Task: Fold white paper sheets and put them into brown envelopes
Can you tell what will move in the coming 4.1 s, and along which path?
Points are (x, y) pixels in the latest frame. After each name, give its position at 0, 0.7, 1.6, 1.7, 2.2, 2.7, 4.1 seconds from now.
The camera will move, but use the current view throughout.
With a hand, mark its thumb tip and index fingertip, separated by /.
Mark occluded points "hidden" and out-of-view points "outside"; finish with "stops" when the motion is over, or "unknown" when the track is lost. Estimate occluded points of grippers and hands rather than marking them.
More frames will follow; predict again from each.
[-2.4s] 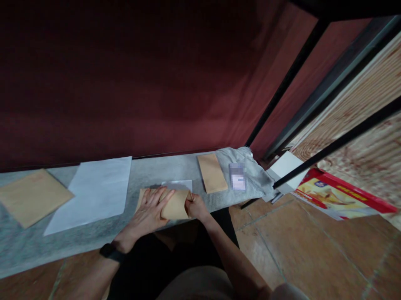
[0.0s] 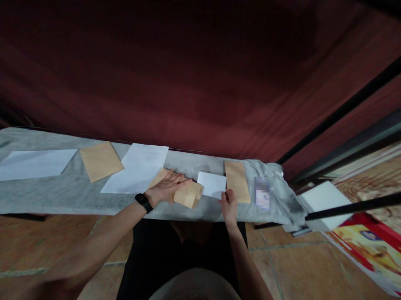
brown envelope: (177, 189) (167, 175) stops
small folded white paper: (212, 185) (213, 188) (217, 187) (217, 187) (216, 190) (218, 192) (214, 199)
left hand: (173, 201)/(190, 182) (187, 190)/(197, 181) (210, 196)/(216, 188) (208, 203)/(213, 194) (204, 216)/(209, 204) (201, 199)/(202, 193) (216, 202)/(219, 194)
right hand: (224, 193)/(223, 192) (216, 208)/(209, 203) (213, 209)/(209, 200) (213, 210)/(209, 202) (203, 186)/(206, 178) (205, 209)/(211, 197) (213, 216)/(209, 203)

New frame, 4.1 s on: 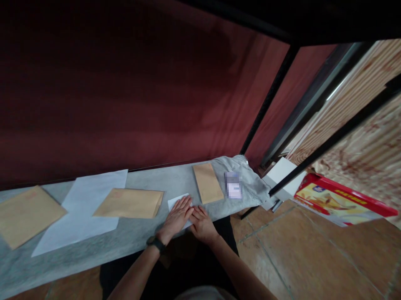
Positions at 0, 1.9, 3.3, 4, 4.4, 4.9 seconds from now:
brown envelope: (131, 203) (130, 210) (129, 210) (145, 208) stops
small folded white paper: (180, 210) (172, 207) (162, 205) (173, 201) stops
left hand: (192, 211)/(194, 201) (139, 227)/(153, 195) (144, 225)/(156, 193) (157, 222)/(170, 193) (160, 226)/(168, 199) (160, 227)/(163, 210)
right hand: (190, 226)/(185, 214) (183, 212)/(180, 210) (165, 205)/(165, 205) (172, 210)/(168, 212) (175, 209)/(175, 208) (175, 208)/(178, 204)

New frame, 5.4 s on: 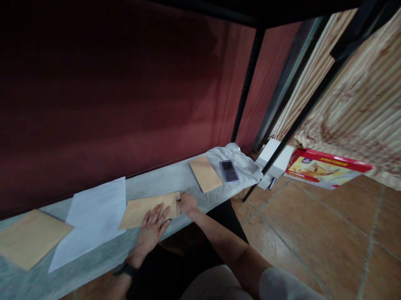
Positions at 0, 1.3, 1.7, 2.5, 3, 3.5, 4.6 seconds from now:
brown envelope: (150, 210) (173, 188) stops
left hand: (168, 222)/(169, 208) (184, 198)/(185, 189) (183, 186)/(182, 178) (181, 214)/(182, 205) (178, 214)/(182, 209) (176, 208)/(178, 206) (180, 182)/(177, 174)
right hand: (180, 199)/(182, 197) (186, 199)/(190, 197) (188, 200)/(188, 199) (192, 201)/(188, 200) (188, 207)/(185, 203) (185, 205)/(183, 202) (182, 214)/(180, 202)

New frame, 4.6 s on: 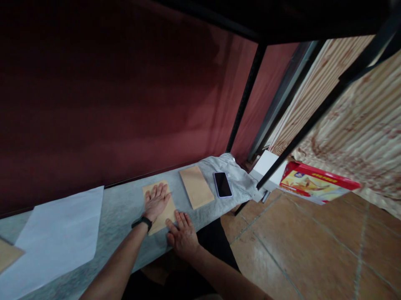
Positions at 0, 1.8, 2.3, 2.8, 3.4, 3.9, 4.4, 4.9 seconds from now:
brown envelope: (159, 207) (166, 204) (163, 205) (163, 207) (164, 206) (164, 208) (163, 204) (195, 181)
left hand: (169, 195)/(166, 186) (164, 225)/(154, 216) (160, 222)/(159, 212) (171, 199)/(170, 190) (165, 241)/(166, 224) (155, 231)/(154, 225) (163, 225)/(157, 221) (197, 202)/(193, 200)
right hand: (167, 237)/(167, 221) (166, 220)/(163, 230) (170, 238)/(169, 223) (170, 238)/(169, 222) (170, 239)/(171, 221) (172, 238)/(172, 222) (184, 227)/(184, 213) (203, 196)/(201, 205)

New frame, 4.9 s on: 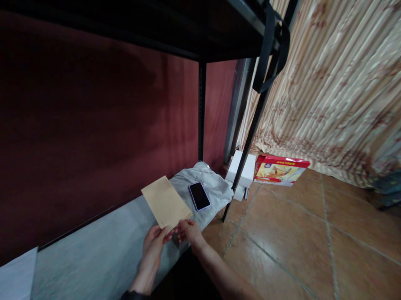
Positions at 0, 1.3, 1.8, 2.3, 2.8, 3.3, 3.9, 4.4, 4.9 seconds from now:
white paper sheet: (16, 281) (16, 281) outside outside outside outside outside outside outside
left hand: (172, 227)/(167, 226) (120, 267)/(110, 261) unknown
right hand: (178, 217)/(178, 228) (164, 259)/(159, 255) (155, 265)/(150, 252) (156, 263)/(150, 252) (146, 249)/(143, 244) (150, 255)/(144, 242) (150, 253)/(141, 255) (149, 251)/(146, 253) (152, 252)/(147, 255)

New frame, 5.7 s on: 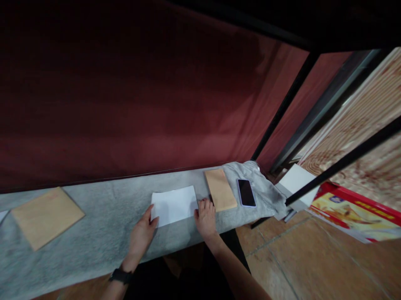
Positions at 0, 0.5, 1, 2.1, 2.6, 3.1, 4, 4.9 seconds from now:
white paper sheet: (174, 206) (173, 207) (174, 206) (173, 207) (175, 210) (179, 194) (180, 209) (180, 210)
left hand: (155, 217)/(153, 206) (179, 210)/(178, 200) (167, 213)/(161, 202) (155, 215)/(153, 213) (171, 229)/(167, 228) (167, 215)/(164, 208) (183, 208)/(181, 198) (172, 210)/(167, 199)
right hand: (197, 211)/(197, 203) (183, 214)/(184, 202) (174, 208)/(176, 197) (182, 208)/(184, 198) (185, 225)/(179, 216) (194, 200)/(189, 198) (186, 220)/(188, 207) (186, 206)/(192, 194)

